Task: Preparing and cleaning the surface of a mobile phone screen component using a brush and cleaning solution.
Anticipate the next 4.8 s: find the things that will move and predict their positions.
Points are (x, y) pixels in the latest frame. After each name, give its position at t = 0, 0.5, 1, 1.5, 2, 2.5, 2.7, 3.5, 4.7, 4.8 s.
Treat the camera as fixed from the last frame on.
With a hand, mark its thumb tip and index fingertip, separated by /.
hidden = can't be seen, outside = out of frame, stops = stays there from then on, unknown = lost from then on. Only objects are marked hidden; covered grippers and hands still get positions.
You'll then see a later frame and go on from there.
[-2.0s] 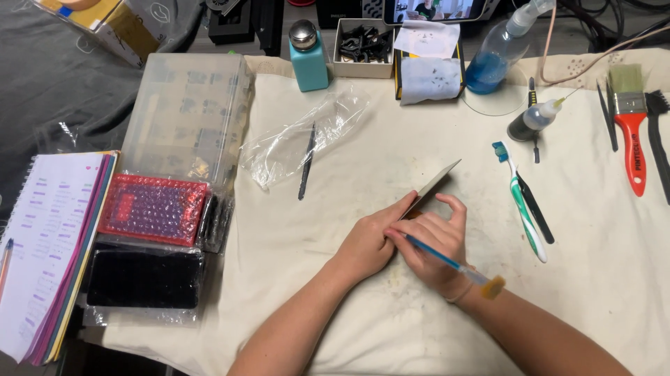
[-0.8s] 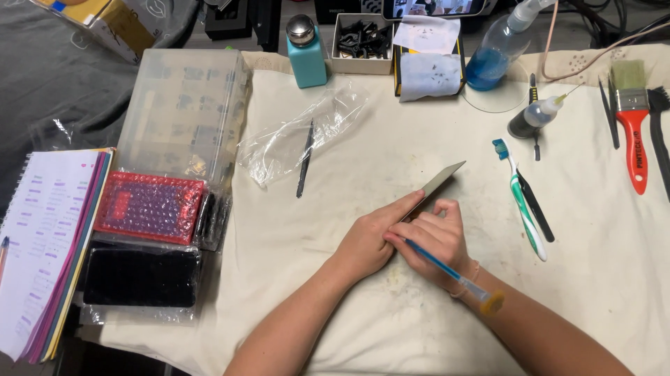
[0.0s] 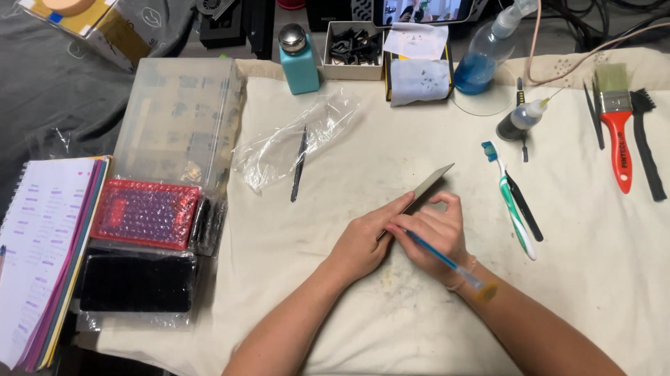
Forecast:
thin blue-handled paintbrush: (441, 258) (451, 245) (458, 227) (477, 216) (486, 212) (500, 194) (507, 181) (492, 196) (431, 269) (444, 251)
right hand: (388, 222)/(391, 222) (396, 209)/(399, 210) (403, 198)/(408, 199) (419, 187)/(426, 190) (422, 179)/(427, 181) (434, 168)/(441, 171) (440, 161)/(443, 166) (427, 170)/(432, 173) (378, 227)/(381, 226) (385, 217)/(388, 217)

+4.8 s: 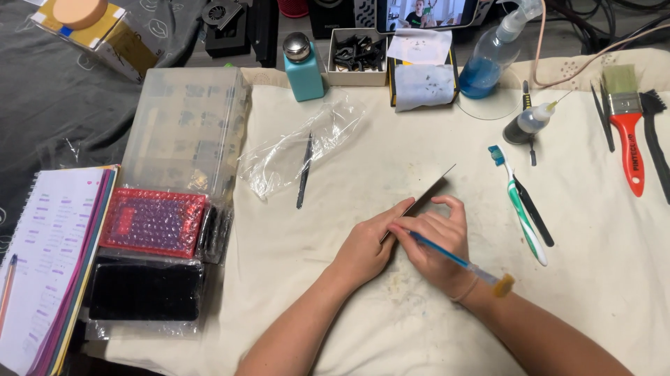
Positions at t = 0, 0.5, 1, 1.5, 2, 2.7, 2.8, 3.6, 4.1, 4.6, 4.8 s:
phone screen panel with orange flex cable: (419, 203) (420, 201) (420, 202) (422, 202) (418, 202) (391, 196) (388, 200) (376, 237) (379, 243) (243, 190) (232, 197)
thin blue-handled paintbrush: (451, 257) (437, 271) (437, 275) (440, 273) (542, 186) (440, 254) (436, 253) (433, 263) (520, 215) (488, 194) (488, 185)
clear plastic sleeve: (304, 146) (304, 146) (304, 146) (304, 146) (304, 156) (336, 185) (346, 191) (348, 202) (347, 203) (275, 153) (267, 175)
dark metal tweezers: (306, 170) (306, 170) (306, 170) (306, 170) (306, 170) (306, 170) (306, 170) (306, 170) (306, 170) (298, 158) (288, 169)
left hand: (399, 226)/(412, 200) (400, 227)/(413, 201) (402, 227)/(414, 201) (402, 230)/(415, 202) (404, 232)/(396, 214) (373, 215)/(378, 213) (375, 222)/(383, 217) (381, 237)/(398, 210) (396, 238)/(404, 212) (199, 177)/(193, 160) (179, 191)/(179, 175)
right hand: (391, 224)/(394, 223) (381, 236)/(384, 235) (379, 241)/(380, 239) (380, 239)/(381, 237) (477, 155)/(476, 156) (406, 213)/(412, 195) (402, 215)/(407, 196) (418, 205)/(420, 187) (427, 202)/(419, 200) (429, 177)/(419, 175) (427, 176)/(418, 174)

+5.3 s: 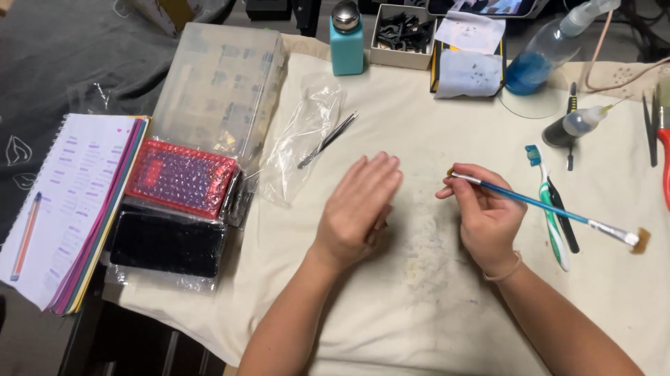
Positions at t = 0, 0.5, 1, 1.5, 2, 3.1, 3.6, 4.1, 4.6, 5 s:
phone screen panel with orange flex cable: (375, 221) (403, 215) stops
thin blue-handled paintbrush: (544, 206) (564, 226) (553, 254) (546, 269) (534, 284) (519, 305) (536, 273) (556, 246) stops
left hand: (394, 201)/(402, 170) (428, 212)/(446, 192) (427, 212)/(443, 192) (426, 213)/(445, 189) (425, 219)/(438, 192) (427, 226)/(438, 193) (428, 215)/(445, 191) stops
right hand: (455, 179)/(456, 168) (445, 201)/(446, 196) (437, 205)/(437, 205) (430, 213)/(431, 213) (425, 231)/(423, 231) (418, 241)/(417, 237) (429, 217)/(427, 215) (445, 201)/(442, 201) (438, 205)/(437, 204) (443, 201)/(442, 200)

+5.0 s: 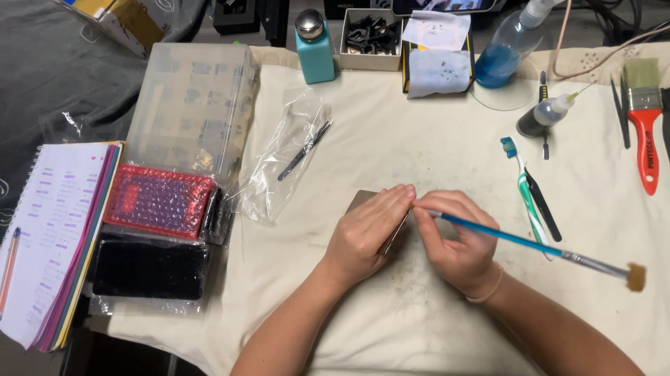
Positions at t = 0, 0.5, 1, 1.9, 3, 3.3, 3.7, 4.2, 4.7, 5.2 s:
thin blue-handled paintbrush: (528, 242) (513, 263) (498, 290) (499, 287) (511, 264) (526, 241) (529, 230) (525, 247) (498, 290) (489, 304)
right hand: (416, 203)/(414, 203) (403, 219)/(401, 218) (395, 241)/(394, 242) (395, 244)/(392, 245) (405, 220)/(403, 216) (414, 205)/(413, 201) (417, 201)/(415, 198) (415, 205)/(414, 203) (396, 232)/(395, 228) (391, 252)/(387, 252)

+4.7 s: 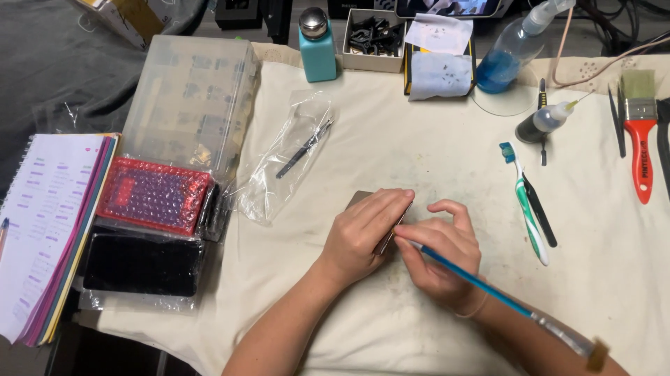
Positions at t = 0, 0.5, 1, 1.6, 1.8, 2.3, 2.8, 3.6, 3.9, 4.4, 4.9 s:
thin blue-handled paintbrush: (496, 295) (488, 308) (490, 299) (488, 308) (493, 299) (508, 269) (526, 243) (521, 252) (509, 270) (489, 309) (494, 298)
left hand: (403, 219)/(414, 196) (400, 225)/(411, 198) (401, 231)/(411, 198) (397, 236)/(409, 198) (403, 239)/(409, 198) (402, 217)/(413, 195) (405, 216)/(414, 195) (404, 217)/(416, 195) (400, 217)/(414, 196) (403, 226)/(412, 196) (401, 233)/(409, 196)
right hand: (396, 234)/(395, 230) (390, 254)/(387, 254) (390, 255)/(386, 255) (389, 253)/(387, 255) (392, 245)/(391, 248) (403, 220)/(402, 217) (416, 205)/(416, 204) (414, 208)/(411, 207) (402, 223)/(401, 221) (386, 249)/(384, 245) (391, 248)/(388, 252)

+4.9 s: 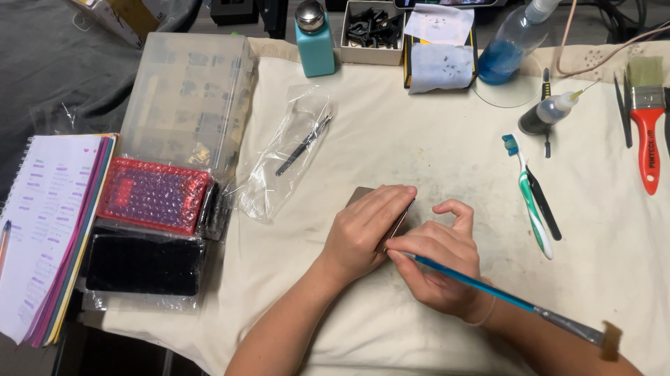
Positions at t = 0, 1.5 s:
phone screen panel with orange flex cable: (380, 216) (318, 192)
thin blue-handled paintbrush: (499, 295) (465, 126)
left hand: (403, 230)/(410, 192) (232, 166)/(319, 140)
right hand: (393, 246)/(390, 250) (450, 164)/(465, 193)

